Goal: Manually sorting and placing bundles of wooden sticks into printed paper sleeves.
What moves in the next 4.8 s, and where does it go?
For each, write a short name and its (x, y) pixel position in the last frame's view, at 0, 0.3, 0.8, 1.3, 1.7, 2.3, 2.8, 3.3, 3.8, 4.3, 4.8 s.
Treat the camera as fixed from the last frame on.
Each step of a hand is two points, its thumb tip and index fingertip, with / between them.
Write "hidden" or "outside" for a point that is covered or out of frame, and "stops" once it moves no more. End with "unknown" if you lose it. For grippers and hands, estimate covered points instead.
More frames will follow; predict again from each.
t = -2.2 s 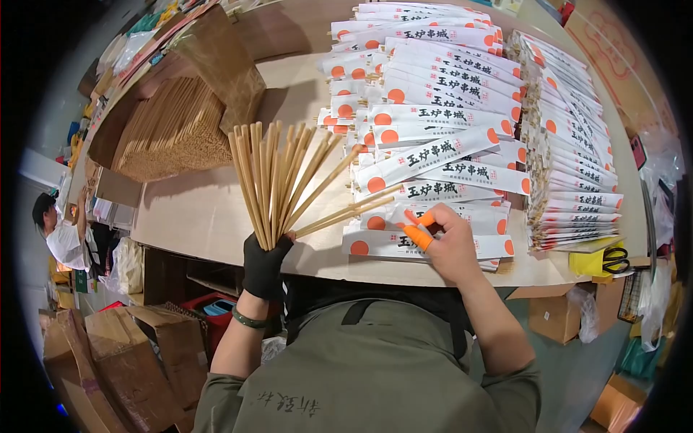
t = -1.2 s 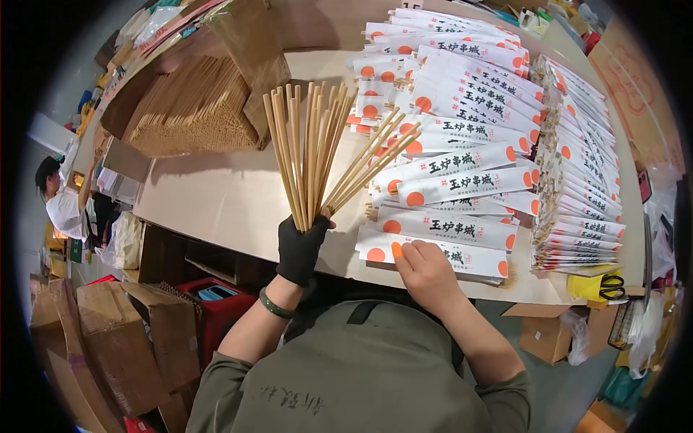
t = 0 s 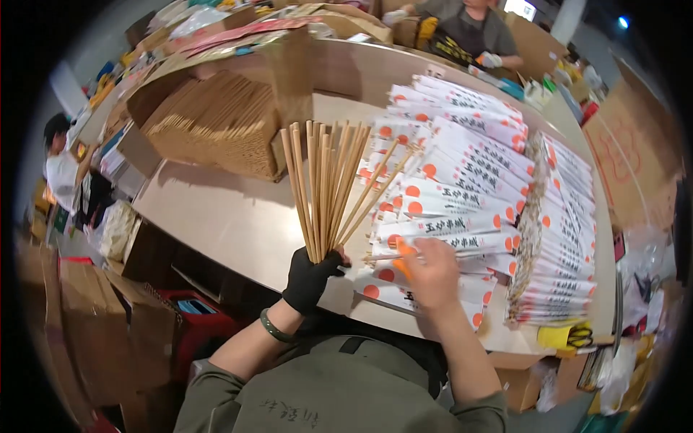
bunch of wooden chopsticks: (327, 189) (279, 212) (178, 287) (246, 208) (335, 211) (308, 223) (335, 233) (349, 212) (325, 209) (322, 226) (328, 200)
white printed paper sleeve: hidden (413, 296) (413, 296) (413, 296) (427, 300) (444, 277) (454, 291) (441, 237) stops
white printed paper sleeve: hidden hidden hidden hidden hidden hidden hidden (423, 300) (428, 308) (450, 272) (438, 282)
left hand: (339, 254)/(342, 257) (300, 269)/(305, 271) (201, 296)/(206, 297) (258, 255)/(263, 259) (339, 267)/(337, 275) (303, 280)/(298, 275) (302, 274)/(299, 263) (323, 242)/(319, 240) (320, 259)/(314, 264) (308, 277)/(304, 273) (329, 263)/(339, 261)
right hand: (398, 270)/(402, 254) (391, 285)/(395, 270) (414, 290)/(416, 278) (390, 303)/(394, 283) (391, 307)/(387, 292) (414, 286)/(422, 289) (413, 295)/(415, 284) (392, 300)/(390, 284) (391, 306)/(395, 303) (418, 279)/(428, 283) (387, 290)/(387, 281)

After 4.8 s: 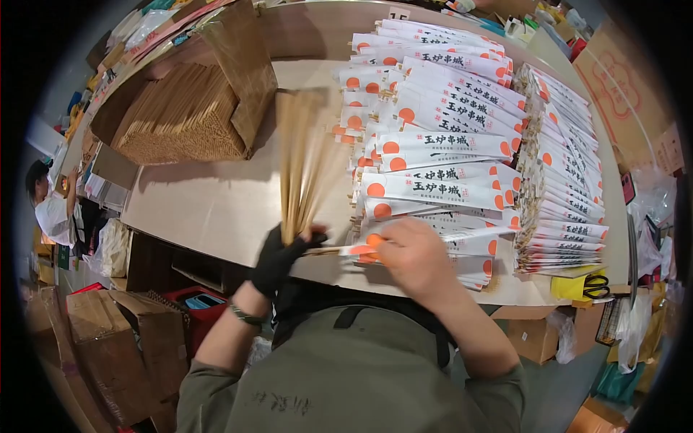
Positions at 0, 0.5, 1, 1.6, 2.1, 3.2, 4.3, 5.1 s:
bunch of wooden chopsticks: (301, 168) (280, 168) (272, 157) (291, 180) (284, 195) (298, 202) (309, 171) (300, 199)
white printed paper sleeve: (431, 241) (435, 157) (424, 162) (424, 162) (424, 162) (424, 162) hidden hidden
white printed paper sleeve: hidden (422, 255) (422, 255) (425, 261) (426, 265) (448, 243) (439, 189) (439, 189)
white printed paper sleeve: hidden hidden hidden hidden hidden hidden (426, 260) (441, 242)
left hand: (312, 234)/(324, 231) (287, 204)/(284, 199) (286, 207)/(285, 200) (304, 233)/(306, 234) (299, 251)/(297, 247) (295, 260)/(292, 255) (295, 213)/(289, 207) (286, 241)/(283, 241)
right hand: (379, 256)/(377, 246) (424, 210)/(426, 178) (393, 265)/(390, 246) (386, 271)/(388, 261) (393, 277)/(392, 266) (413, 248)/(422, 248) (399, 276)/(396, 259) (414, 241)/(421, 240)

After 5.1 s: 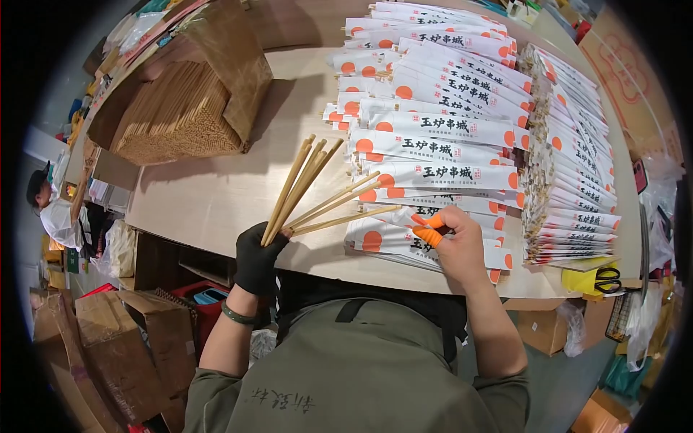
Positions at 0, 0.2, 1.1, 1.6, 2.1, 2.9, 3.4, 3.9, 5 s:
bunch of wooden chopsticks: (299, 191) (301, 192) (288, 173) (285, 199) (305, 145) (282, 183) (288, 195) (297, 150) (299, 195)
white printed paper sleeve: (446, 232) (450, 234) (438, 199) hidden hidden hidden hidden hidden hidden
white printed paper sleeve: hidden hidden (436, 250) (443, 220) (438, 202) (433, 194) (433, 194) hidden hidden
white printed paper sleeve: hidden hidden hidden hidden hidden (440, 236) (452, 231) (432, 179) (432, 179)
white printed paper sleeve: hidden hidden hidden hidden hidden hidden hidden (426, 247) (449, 235)
left hand: (286, 234)/(284, 234) (283, 236)/(281, 237) (297, 223)/(302, 221) (283, 247)/(283, 245) (334, 201)/(345, 199) (295, 238)/(297, 231) (280, 252)/(282, 248) (295, 193)/(298, 195) (279, 241)/(280, 243)
right hand: (417, 232)/(425, 230) (420, 233)/(427, 230) (399, 263)/(396, 253) (408, 234)/(418, 232) (369, 224)/(370, 205) (402, 236)/(411, 234) (413, 240)/(418, 231) (391, 249)/(387, 228) (405, 242)/(408, 231)

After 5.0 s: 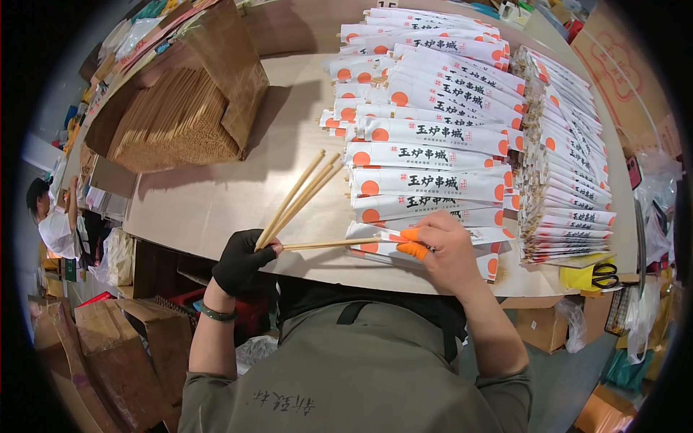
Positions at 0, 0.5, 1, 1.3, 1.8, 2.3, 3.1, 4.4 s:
bunch of wooden chopsticks: (297, 201) (301, 167) (311, 192) (307, 214) (321, 216) (291, 160) (325, 225) hidden
white printed paper sleeve: (446, 237) (428, 196) (428, 196) (428, 196) (428, 196) hidden hidden hidden
white printed paper sleeve: hidden (424, 251) (429, 253) (444, 239) (451, 231) (433, 176) (434, 176) hidden
white printed paper sleeve: hidden hidden hidden hidden hidden (421, 252) (443, 223) hidden
left hand: (278, 248)/(279, 250) (304, 210)/(311, 210) (295, 241)/(298, 245) (286, 256)/(285, 257) (286, 248)/(286, 249) (298, 204)/(306, 205) (284, 254)/(289, 250) (175, 116)/(166, 122)
right hand: (403, 246)/(406, 234) (392, 255)/(387, 234) (394, 258)/(399, 251) (411, 238)/(420, 237) (414, 236)/(419, 226) (387, 226)/(390, 201) (404, 235)/(416, 233) (419, 164)/(419, 123)

